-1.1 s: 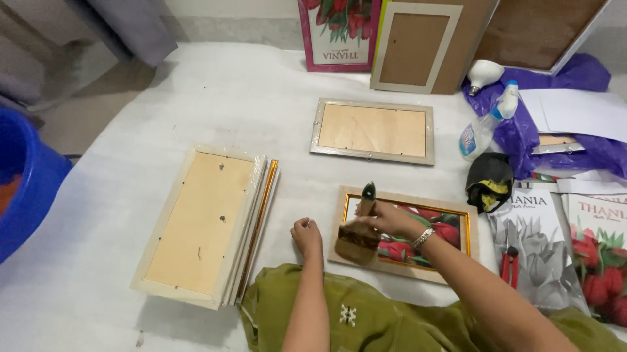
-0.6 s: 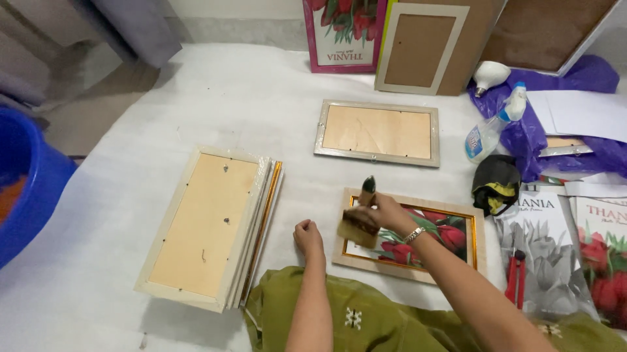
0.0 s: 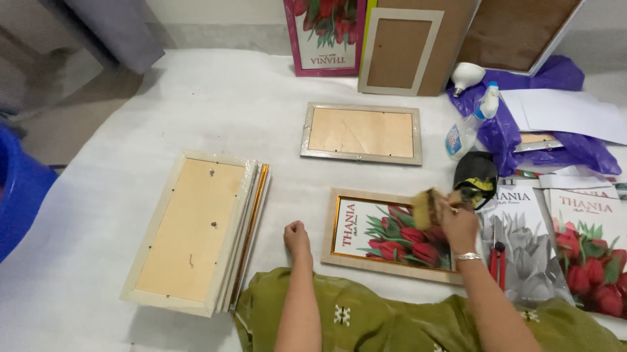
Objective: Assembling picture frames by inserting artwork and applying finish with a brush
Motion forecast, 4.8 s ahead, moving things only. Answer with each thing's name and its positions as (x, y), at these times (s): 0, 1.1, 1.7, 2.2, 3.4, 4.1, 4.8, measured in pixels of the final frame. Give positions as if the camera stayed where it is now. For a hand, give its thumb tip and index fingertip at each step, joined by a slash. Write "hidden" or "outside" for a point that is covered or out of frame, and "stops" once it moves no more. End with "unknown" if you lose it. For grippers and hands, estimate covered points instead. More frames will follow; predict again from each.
wide paintbrush with dark green handle tip: (437, 205) (450, 252) (456, 237) (461, 253) (433, 238) (420, 188) (355, 226)
left hand: (302, 224)/(302, 223) (301, 224)/(300, 223) (301, 225)/(300, 224) (336, 239)/(324, 227) (325, 238)/(315, 224) (325, 229)/(319, 229) (296, 220)/(303, 219)
right hand: (441, 203)/(448, 214) (447, 250)/(458, 257) (460, 235)/(464, 234) (478, 227)/(484, 236) (439, 223)/(437, 230) (412, 192)/(416, 189) (354, 224)/(355, 220)

